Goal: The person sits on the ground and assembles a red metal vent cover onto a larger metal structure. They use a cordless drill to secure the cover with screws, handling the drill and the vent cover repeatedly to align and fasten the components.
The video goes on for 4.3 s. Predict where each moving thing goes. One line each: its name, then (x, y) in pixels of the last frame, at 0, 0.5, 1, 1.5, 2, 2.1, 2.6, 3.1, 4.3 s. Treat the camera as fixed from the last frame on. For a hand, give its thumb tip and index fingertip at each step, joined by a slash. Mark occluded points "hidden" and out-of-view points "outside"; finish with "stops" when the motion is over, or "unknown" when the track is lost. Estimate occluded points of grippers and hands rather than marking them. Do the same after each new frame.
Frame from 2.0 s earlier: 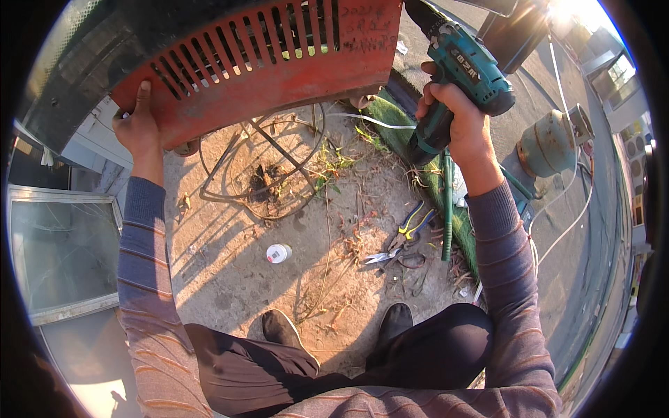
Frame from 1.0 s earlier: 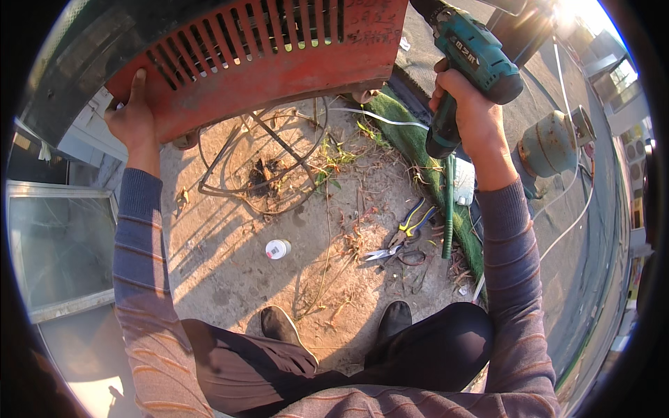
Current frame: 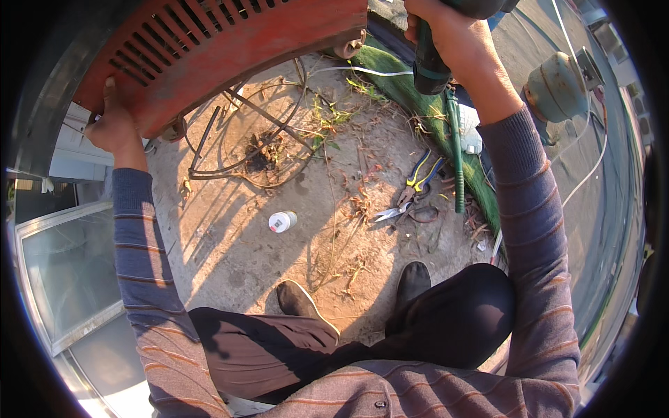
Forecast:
red metal vent cover: (209, 44) (208, 43) (209, 41) (229, 33) (194, 42) (191, 27) (184, 33) (179, 33) (181, 38)
teal cordless drill with black chuck: (444, 26) (437, 35) (436, 36) outside (427, 218) (418, 253) (403, 269) (412, 270) (412, 270)
left hand: (111, 78)/(104, 98) (109, 79)/(104, 96) (111, 79)/(107, 98) (112, 80)/(108, 101) (108, 82)/(107, 101) (102, 85)/(102, 101) (91, 101)/(90, 110) (93, 118)/(92, 112) (97, 93)/(97, 106)
right hand: outside outside outside (407, 1)/outside (426, 237)/(429, 209) (425, 265)/(425, 239) (420, 287)/(416, 275) (422, 277)/(421, 269) (472, 134)/(480, 141)

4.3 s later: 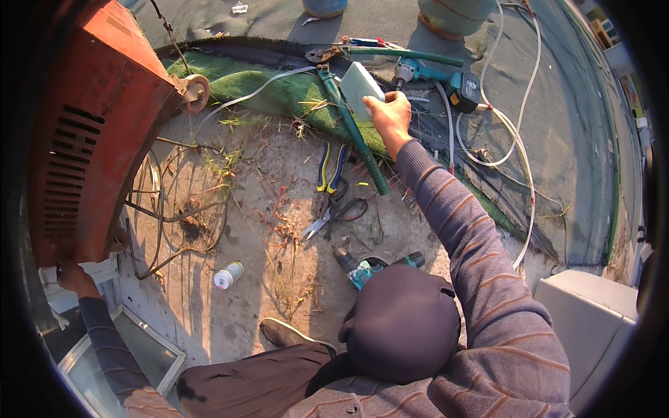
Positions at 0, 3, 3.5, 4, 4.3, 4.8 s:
red metal vent cover: (89, 162) (106, 135) (104, 150) (95, 165) stops
light blue plastic case: (362, 90) (472, 157) stops
green-handled bolt cutters: (340, 96) (340, 96) (340, 96) (340, 96) (340, 96) (352, 90)
small white oblong gadget: hidden hidden hidden (111, 307) (148, 302) (198, 291)
left hand: (57, 244)/(62, 249) (78, 218)/(74, 219) (75, 237)/(72, 236) (121, 277)/(108, 270) (426, 377)/(417, 374) (365, 353)/(359, 335)
right hand: (369, 100)/(385, 101) (208, 320)/(193, 308) (206, 288)/(207, 278) (280, 198)/(269, 174) (173, 71)/(169, 43) (375, 148)/(385, 135)

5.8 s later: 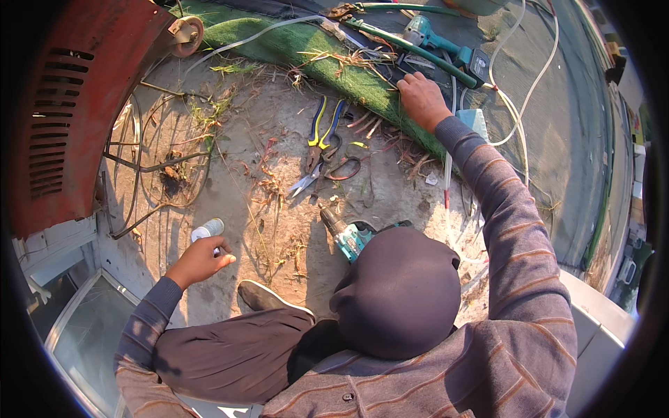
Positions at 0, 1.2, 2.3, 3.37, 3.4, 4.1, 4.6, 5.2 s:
teal cordless drill with black chuck: (351, 240) (347, 233) (364, 254) stops
yellow and blue handled pliers: (320, 136) (320, 136) (319, 136) (298, 133) stops
small white oblong gadget: (216, 252) (224, 280) (234, 279) hidden hidden (237, 355) (269, 347) (283, 343)
left hand: (234, 262)/(229, 254) (243, 290)/(236, 287) (247, 289)/(237, 283) (270, 309)/(263, 300) (270, 313)/(262, 305) (244, 348)/(245, 353) (274, 340)/(275, 344) (288, 337)/(292, 340)
right hand: (405, 93)/(403, 91) (345, 224)/(346, 218) (342, 140)/(337, 130) (269, 265)/(257, 250) (272, 303)/(261, 288) (297, 323)/(291, 321) (283, 306)/(282, 300) (290, 326)/(284, 317)

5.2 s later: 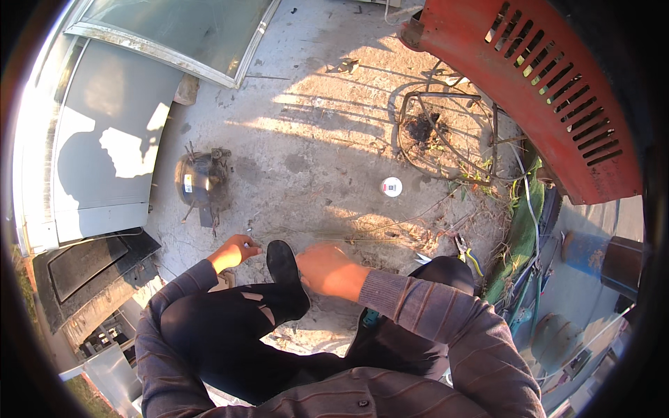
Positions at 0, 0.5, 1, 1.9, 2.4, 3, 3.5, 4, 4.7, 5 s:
small white oblong gadget: (248, 246) (242, 241) hidden hidden hidden (227, 142) (244, 261) (250, 223) (336, 207) (373, 226)
left hand: (259, 251)/(253, 253) (254, 247)/(248, 247) (254, 217)/(248, 211) (284, 194)/(282, 185) (278, 194)/(272, 188) (240, 146)/(235, 137) (247, 264)/(241, 262) (256, 224)/(251, 221) (346, 222)/(342, 219) (379, 240)/(377, 241)
right hand: (306, 281)/(310, 269) (305, 264)/(305, 259) (295, 244)/(301, 234) (315, 248)/(317, 238) (317, 243)/(315, 234) (332, 283)/(333, 268) (329, 304)/(330, 288) (325, 299)/(326, 284) (363, 286)/(372, 269) (438, 308)/(435, 288)

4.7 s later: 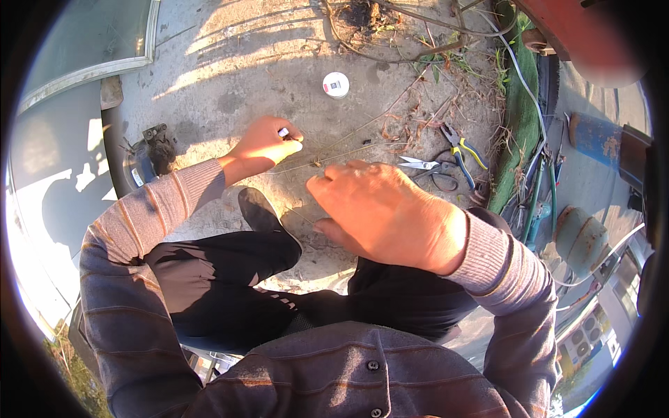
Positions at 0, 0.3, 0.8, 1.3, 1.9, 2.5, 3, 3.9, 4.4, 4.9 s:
red metal vent cover: (580, 26) (580, 26) (580, 26) (580, 26) (580, 26) (580, 26) outside outside outside hidden
teal cordless drill with black chuck: (383, 238) (383, 238) (388, 225) (439, 189) (509, 165) (533, 150) (526, 156) (372, 204) stops
small white oblong gadget: (283, 133) (336, 139) (372, 124) (403, 103) (539, 68) (518, 25) hidden hidden hidden hidden
left hand: (300, 145)/(296, 143) (348, 153)/(347, 155) (389, 136)/(389, 136) (424, 107)/(425, 118) (559, 88)/(560, 98) (539, 41)/(536, 40) outside outside outside outside
right hand: (327, 222)/(332, 196) (443, 218)/(434, 194) (385, 238)/(403, 216) (412, 195)/(415, 186) (483, 153)/(488, 156) (506, 130)/(511, 126) (494, 134)/(505, 127) (426, 177)/(433, 160) (451, 119)/(452, 115) (482, 110)/(483, 101)

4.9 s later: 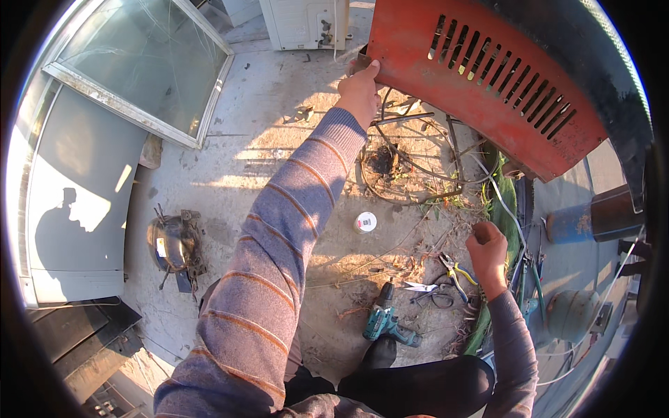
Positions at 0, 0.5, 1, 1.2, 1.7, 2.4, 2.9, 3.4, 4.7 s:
red metal vent cover: (486, 84) (488, 79) (495, 73) (493, 70) (487, 67) (485, 69) (482, 69) (483, 66) (499, 86)
small white oblong gadget: hidden (356, 67) (368, 67) (369, 65) (367, 63) (370, 63) (368, 61) (365, 62) hidden
small metal screw: hidden (412, 92) (404, 78) (399, 64) (396, 51) (391, 50) (386, 51) hidden hidden
left hand: (374, 61)/(373, 65) (377, 57)/(367, 60) (380, 56)/(362, 61) (382, 56)/(368, 61) (385, 53)/(383, 68) (387, 54)/(385, 68) (387, 55)/(381, 68) (385, 52)/(379, 65) (386, 37)/(390, 48)
right hand: (472, 235)/(473, 228) (413, 93)/(412, 93) (404, 77)/(405, 76) (400, 67)/(401, 65) (394, 55)/(398, 52) (388, 54)/(392, 53) (386, 51)/(392, 51) (382, 47)/(387, 50) (381, 233)/(382, 228)

